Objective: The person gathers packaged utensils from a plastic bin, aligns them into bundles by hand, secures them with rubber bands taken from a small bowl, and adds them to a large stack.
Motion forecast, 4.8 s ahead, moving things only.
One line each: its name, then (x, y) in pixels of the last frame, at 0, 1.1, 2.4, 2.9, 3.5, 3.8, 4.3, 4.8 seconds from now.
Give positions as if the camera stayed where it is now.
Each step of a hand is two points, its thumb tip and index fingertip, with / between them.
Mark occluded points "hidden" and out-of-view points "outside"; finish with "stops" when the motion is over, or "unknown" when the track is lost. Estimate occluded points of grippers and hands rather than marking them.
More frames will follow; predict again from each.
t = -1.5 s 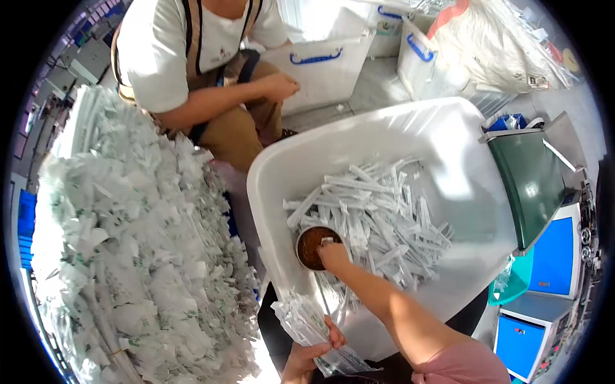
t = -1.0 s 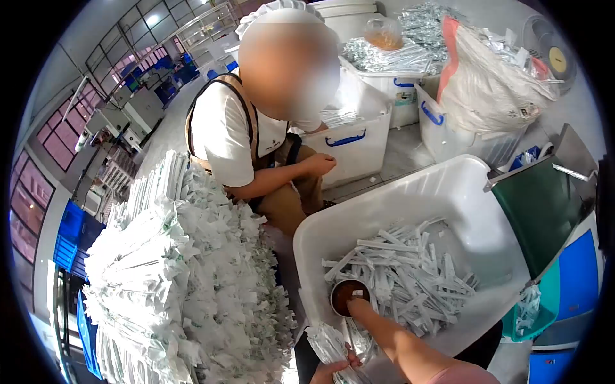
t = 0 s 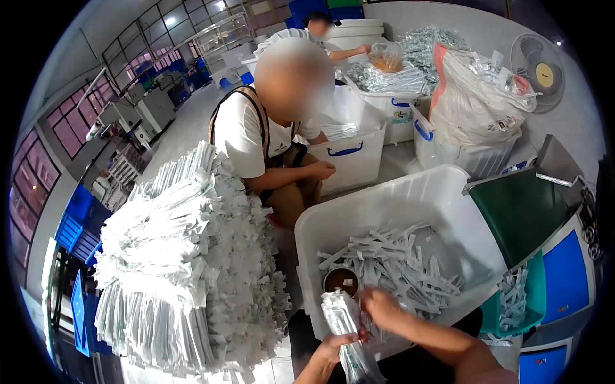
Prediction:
bundle of white wrapped utensils: (348, 338) (379, 374) (150, 297) hidden hidden hidden hidden hidden
left hand: (355, 341)/(365, 329) (391, 368)/(403, 354) outside/(255, 381) (357, 338)/(356, 332) (350, 309)/(337, 314) (358, 309)/(343, 309) (358, 314)/(345, 312) (360, 318)/(344, 318)
right hand: (368, 298)/(363, 292) (381, 356)/(364, 334) (174, 310)/(148, 295) (379, 313)/(378, 306) (368, 315)/(366, 312) (357, 300)/(358, 295) (349, 288)/(350, 291) (356, 288)/(356, 288)

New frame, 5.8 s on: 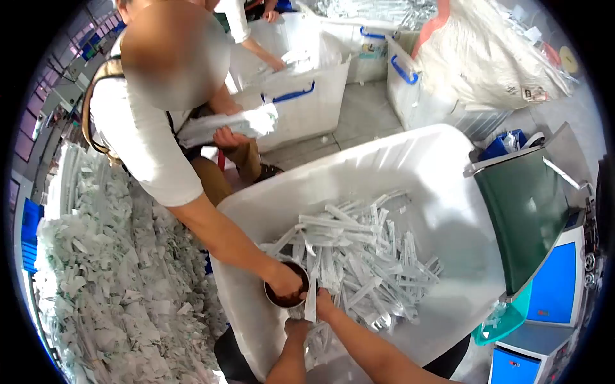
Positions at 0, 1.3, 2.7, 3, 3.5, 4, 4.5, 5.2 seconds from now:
bundle of white wrapped utensils: (317, 336) (345, 363) outside outside outside (318, 379) outside (286, 377)
small metal bowl of rubber bands: (286, 284) (285, 272) stops
left hand: (305, 321)/(304, 322) outside outside outside outside outside outside/(284, 366) (277, 364)/(292, 347)
right hand: (301, 296)/(303, 290) (326, 307)/(330, 305) outside outside outside (293, 343)/(280, 348) (283, 333)/(277, 328) (332, 365)/(338, 362)

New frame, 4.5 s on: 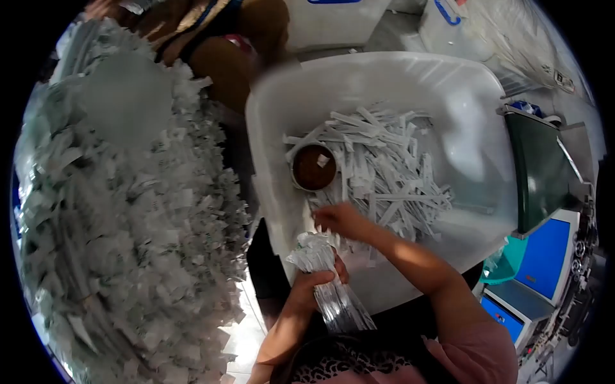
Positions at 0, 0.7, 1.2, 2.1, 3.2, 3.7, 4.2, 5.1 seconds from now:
bundle of white wrapped utensils: (329, 286) (330, 271) (320, 264) (365, 313) (392, 372) (421, 377) outside hidden
left hand: (329, 277)/(334, 255) (324, 253)/(336, 236) (323, 262)/(329, 234) (373, 298)/(376, 268) (408, 348)/(417, 331) (439, 373)/(453, 349) outside (50, 322)/(51, 322)
right hand: (321, 223)/(314, 217) (375, 260)/(379, 258) (318, 180)/(313, 177) (382, 278)/(387, 270) (439, 380)/(454, 360) outside/(482, 330) outside (380, 245)/(381, 230)

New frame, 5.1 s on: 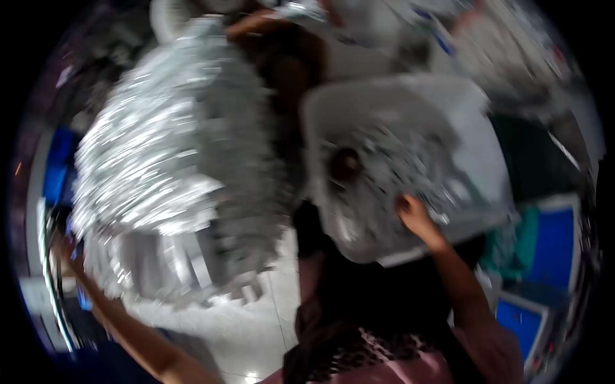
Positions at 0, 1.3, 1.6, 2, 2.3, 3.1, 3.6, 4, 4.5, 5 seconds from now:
bundle of white wrapped utensils: hidden (375, 214) (379, 216) (381, 215) (400, 232) (402, 221) (410, 252) (411, 253) (417, 253) (423, 249)
single white wrapped utensil: hidden hidden hidden hidden hidden (377, 206) (378, 220) (387, 206) (392, 216) hidden
left hand: (86, 235)/(84, 239) (374, 206)/(359, 223) (374, 198)/(369, 213) (379, 188)/(380, 202) (399, 205)/(410, 214) (416, 250)/(415, 242) (398, 252)/(410, 252) (404, 230)/(401, 232) (408, 196)/(409, 204) (424, 207)/(407, 188)
right hand: (395, 210)/(396, 200) (373, 213)/(384, 202) (374, 204)/(382, 207) (378, 201)/(386, 208) (401, 217)/(404, 223) (424, 226)/(446, 203) (416, 243)/(405, 217) (411, 245)/(410, 220) (418, 242)/(412, 220) (423, 245)/(419, 223)

